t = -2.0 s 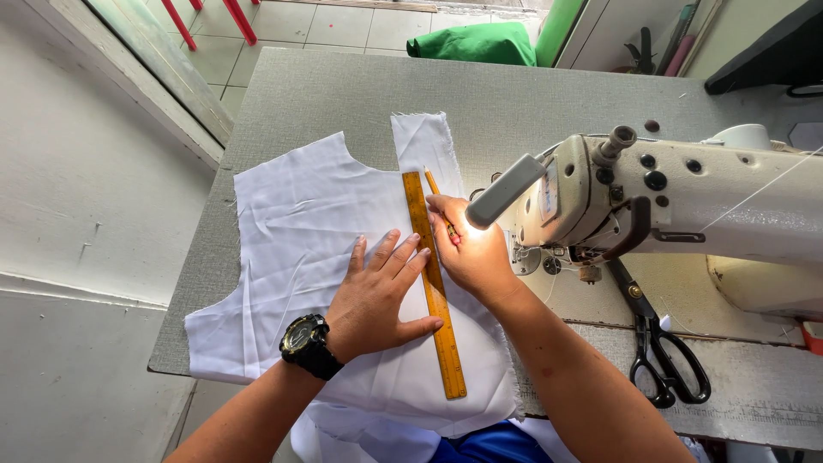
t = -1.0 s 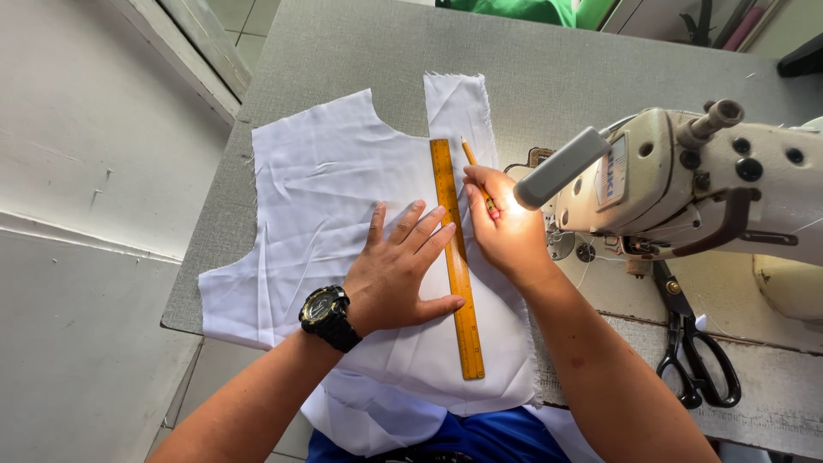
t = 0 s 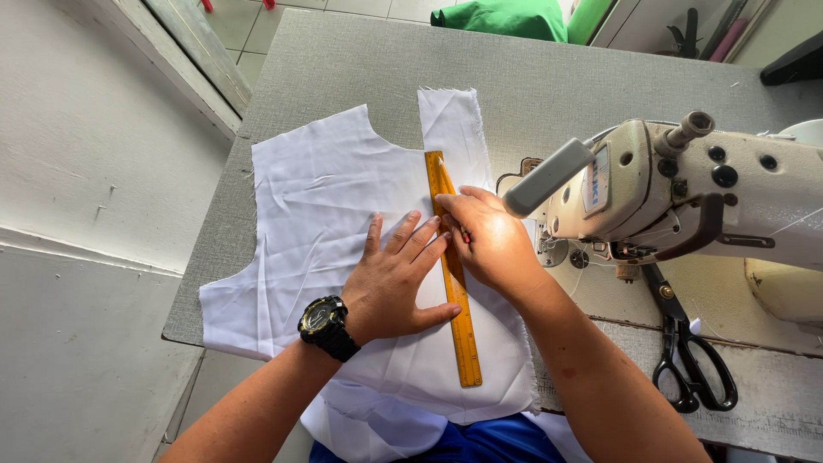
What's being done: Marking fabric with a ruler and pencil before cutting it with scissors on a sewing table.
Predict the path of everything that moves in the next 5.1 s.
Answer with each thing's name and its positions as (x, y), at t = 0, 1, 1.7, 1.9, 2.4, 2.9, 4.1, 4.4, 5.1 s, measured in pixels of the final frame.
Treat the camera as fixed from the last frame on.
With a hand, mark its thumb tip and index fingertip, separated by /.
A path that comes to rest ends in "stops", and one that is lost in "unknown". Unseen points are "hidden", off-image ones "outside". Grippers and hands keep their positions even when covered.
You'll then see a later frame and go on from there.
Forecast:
left hand: (461, 311)/(446, 241) (460, 312)/(446, 242) (460, 314)/(445, 242) (460, 313)/(445, 241) (459, 311)/(444, 241) (439, 271)/(448, 236) (456, 299)/(443, 237) stops
right hand: (449, 219)/(440, 207) (449, 220)/(440, 207) (447, 219)/(440, 208) (449, 218)/(440, 204) (448, 220)/(440, 201) (447, 220)/(438, 201) (462, 227)/(448, 190) stops

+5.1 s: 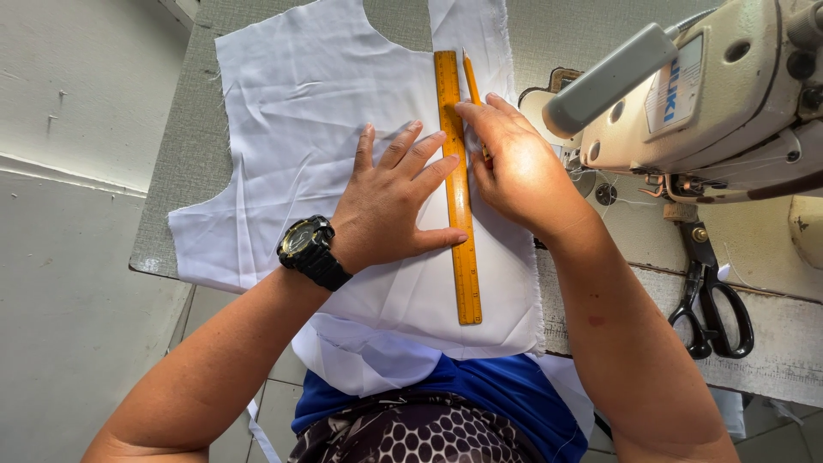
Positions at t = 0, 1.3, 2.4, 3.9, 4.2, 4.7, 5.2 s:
yellow pencil: (476, 105) (475, 107) (492, 100) (586, 397) (586, 305) (497, 167) outside
right hand: (483, 155)/(457, 109) (483, 156)/(457, 110) (492, 111)/(489, 93) (589, 416)/(557, 381) (584, 302)/(570, 298) (493, 148)/(516, 178) outside

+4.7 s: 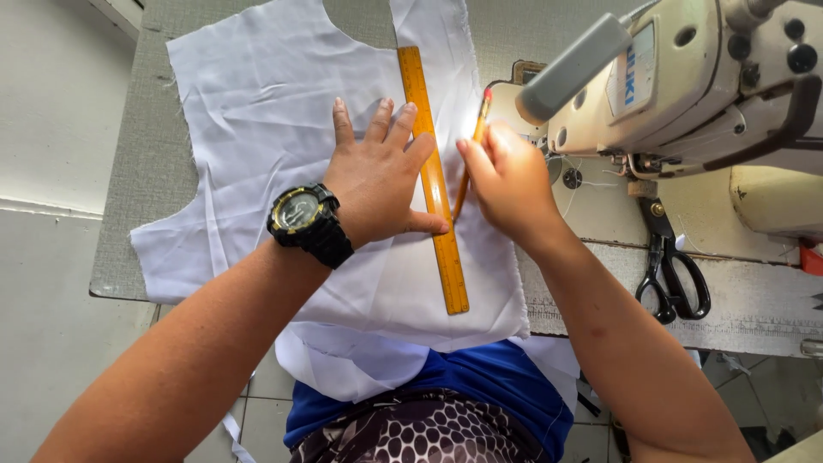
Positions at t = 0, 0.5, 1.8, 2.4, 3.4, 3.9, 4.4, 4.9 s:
orange ruler: (433, 180) (432, 183) (510, 255) (476, 248) (445, 238) stops
yellow pencil: (471, 159) outside (525, 373) (501, 369) (485, 360) (481, 359) (482, 359) (589, 278)
white fabric piece: (332, 165) (332, 165) (331, 161) (332, 164) (330, 192) stops
left hand: (448, 232)/(422, 149) (447, 233)/(423, 148) (409, 124)/(373, 51) (430, 172)/(408, 103) (427, 213)/(433, 170) (444, 244)/(433, 171) stops
right hand: (466, 141)/(490, 169) outside (515, 384)/(495, 376) (487, 380)/(470, 382) (468, 371)/(467, 386) (466, 369)/(465, 388) (466, 370)/(465, 388) (574, 265)/(543, 263)

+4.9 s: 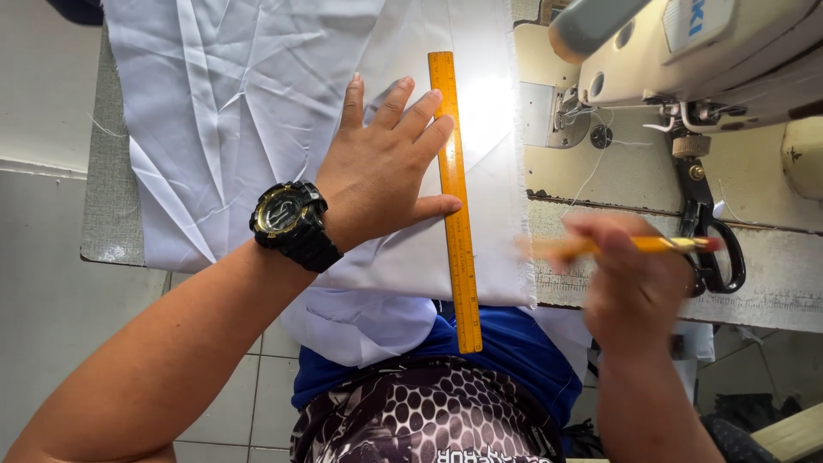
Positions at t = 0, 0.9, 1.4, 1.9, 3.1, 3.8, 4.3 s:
orange ruler: (457, 203) (454, 203) (480, 197) (504, 203) (462, 202) stops
yellow pencil: (617, 246) (561, 397) (532, 349) (554, 362) (514, 348) (622, 250) (516, 153)
white fabric piece: (328, 144) (328, 144) (331, 131) (341, 132) (328, 141) stops
left hand: (456, 209)/(446, 123) (457, 208)/(438, 132) (434, 145)/(402, 71) outside (460, 178)/(444, 110) (462, 181)/(445, 109) (466, 184)/(451, 104)
right hand: (601, 232)/(565, 229) (549, 390)/(524, 398) (494, 340)/(479, 353) (519, 349)/(500, 361) (480, 338)/(477, 362) (638, 234)/(578, 222) (504, 156)/(498, 136)

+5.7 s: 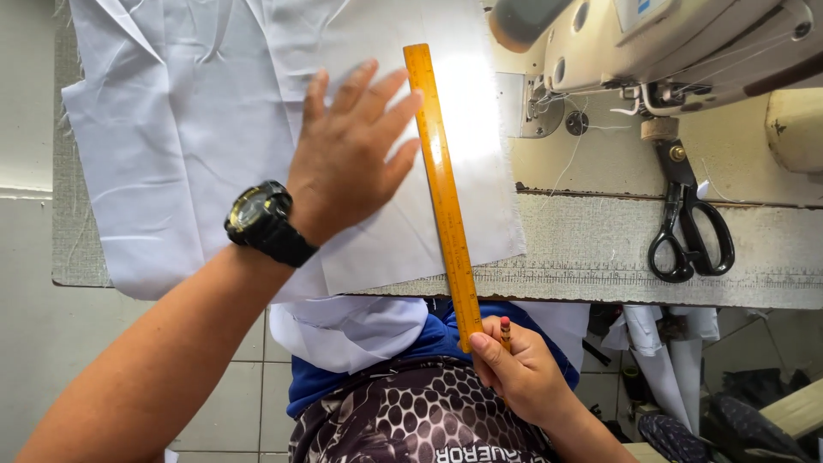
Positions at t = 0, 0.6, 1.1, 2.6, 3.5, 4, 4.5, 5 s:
orange ruler: (445, 199) (442, 197) (443, 196) (445, 197) (700, 228) (720, 143) (723, 151) (723, 151)
yellow pencil: (505, 336) (504, 331) (504, 331) (593, 420) (787, 342) (737, 210) (723, 218) (747, 238)
white fabric piece: (296, 144) (296, 144) (296, 144) (296, 144) (286, 90) (282, 107) (296, 98) (294, 95)
left hand: (416, 141)/(420, 97) (441, 192)/(420, 123) (443, 196)/(422, 122) (446, 198)/(446, 118) (339, 184)/(285, 102) (344, 193)/(288, 115) (346, 194)/(292, 116) (355, 178)/(300, 94)
right hand: (477, 336)/(485, 365) (477, 332)/(482, 356) (477, 332)/(482, 359) (575, 406)/(554, 406) (758, 328)/(748, 318) (727, 206)/(772, 189) (742, 211)/(757, 199) (685, 225)/(701, 205)

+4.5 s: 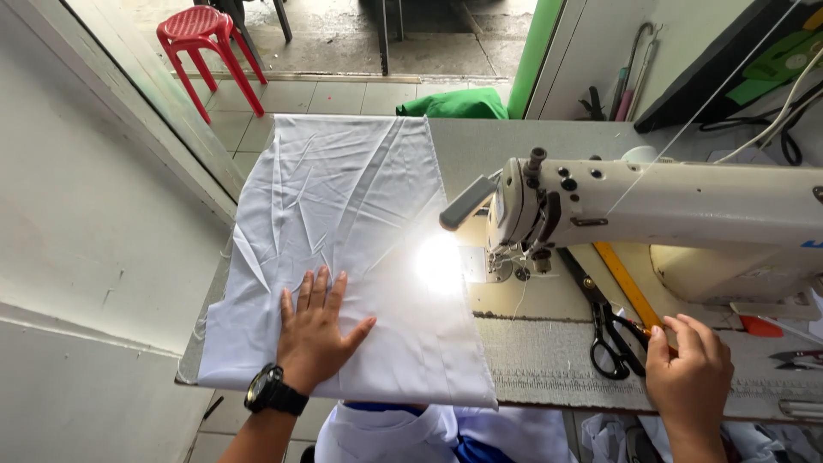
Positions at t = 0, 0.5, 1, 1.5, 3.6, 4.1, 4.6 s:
yellow pencil: (662, 343) (687, 358) stops
white fabric piece: (350, 261) (349, 262) (344, 261) (340, 258) hidden hidden (338, 310)
black tailor's scissors: (601, 313) (601, 313) (593, 311) (588, 312) (483, 426) stops
left hand: (372, 321)/(344, 275) (378, 311)/(350, 262) (439, 245)/(421, 209) (427, 219)/(409, 189) unknown
right hand: (661, 332)/(668, 322) (618, 342)/(624, 327) (615, 347)/(606, 328) (572, 359)/(590, 324) outside stops

